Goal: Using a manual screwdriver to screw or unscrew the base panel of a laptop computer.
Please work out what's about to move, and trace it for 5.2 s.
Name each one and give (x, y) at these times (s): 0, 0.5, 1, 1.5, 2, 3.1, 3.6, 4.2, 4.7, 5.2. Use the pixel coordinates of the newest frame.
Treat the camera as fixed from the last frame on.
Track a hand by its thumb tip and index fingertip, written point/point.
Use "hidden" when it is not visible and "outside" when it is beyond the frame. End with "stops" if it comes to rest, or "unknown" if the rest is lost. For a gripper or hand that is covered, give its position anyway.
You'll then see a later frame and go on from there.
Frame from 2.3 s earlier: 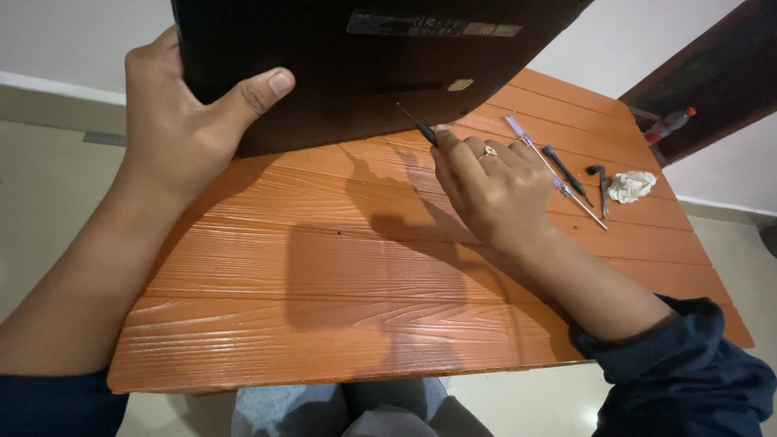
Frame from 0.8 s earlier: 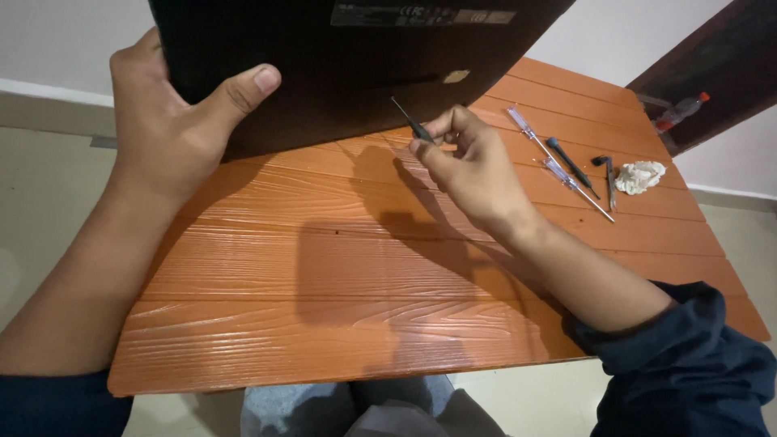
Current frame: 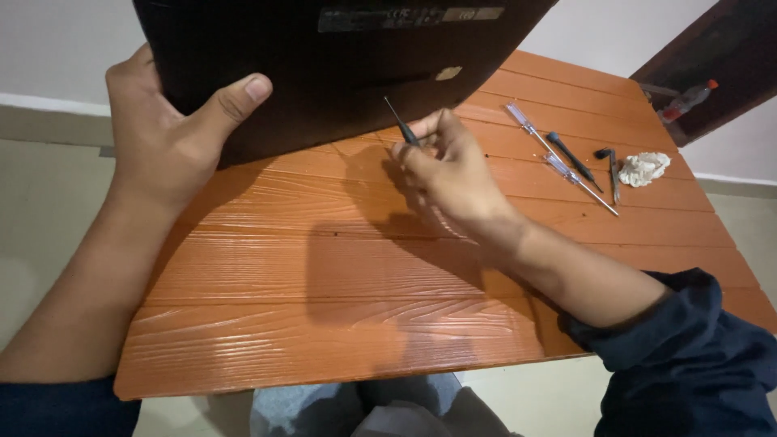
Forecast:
black laptop: (328, 63) (329, 66) (331, 65) (333, 71) (346, 66) (340, 63) (343, 64) (335, 62) stops
black precision screwdriver with yellow cap: (415, 144) (412, 153) (414, 155) (413, 168) (413, 169) (405, 173) (429, 201) (438, 147) (428, 150) (428, 150)
left hand: (264, 76)/(235, 67) (261, 85)/(227, 94) (253, 83)/(224, 91) (257, 89)/(223, 99) (264, 91)/(239, 89) (259, 92)/(233, 93) (259, 89)/(238, 72) (253, 84)/(229, 86) stops
right hand: (395, 143)/(415, 139) (407, 127)/(404, 156) (395, 145)/(415, 145) (406, 129)/(405, 155) (389, 146)/(386, 140) (396, 147)/(413, 128) (414, 218)/(403, 178) (427, 163)/(416, 115) (425, 164)/(428, 143) (427, 154)/(428, 139)

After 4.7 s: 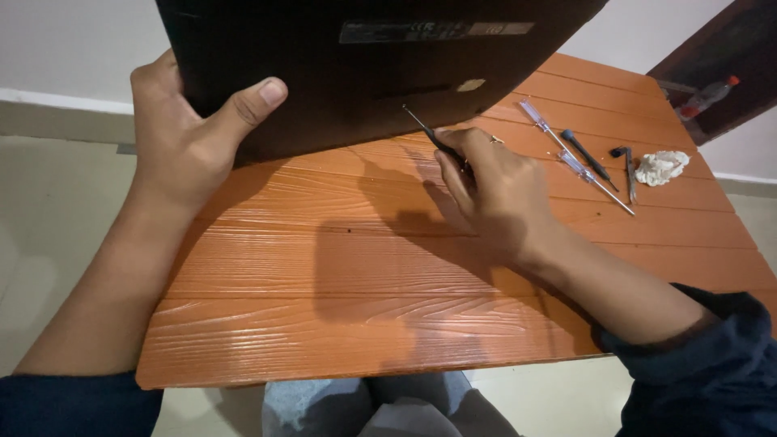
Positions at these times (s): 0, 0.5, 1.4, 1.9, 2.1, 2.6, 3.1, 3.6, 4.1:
black laptop: (358, 64) (358, 65) (352, 65) (346, 66) (344, 66) (346, 69) (352, 69) (346, 64) (335, 63)
black precision screwdriver with yellow cap: (447, 148) (447, 148) (433, 149) (431, 161) (433, 151) (430, 167) (435, 168) (425, 166) (555, 175)
left hand: (280, 81)/(249, 88) (281, 82)/(249, 86) (278, 86)/(246, 90) (273, 86)/(240, 95) (271, 84)/(230, 107) (278, 92)/(231, 112) (280, 90)/(231, 118) (276, 87)/(227, 113) (265, 87)/(243, 61)
right hand: (444, 162)/(447, 141) (446, 152)/(447, 137) (435, 161)/(441, 152) (437, 147)/(429, 147) (414, 146)/(432, 146) (425, 122)/(405, 137) (408, 139)/(429, 139) (418, 118)/(407, 143) (546, 156)/(524, 132)

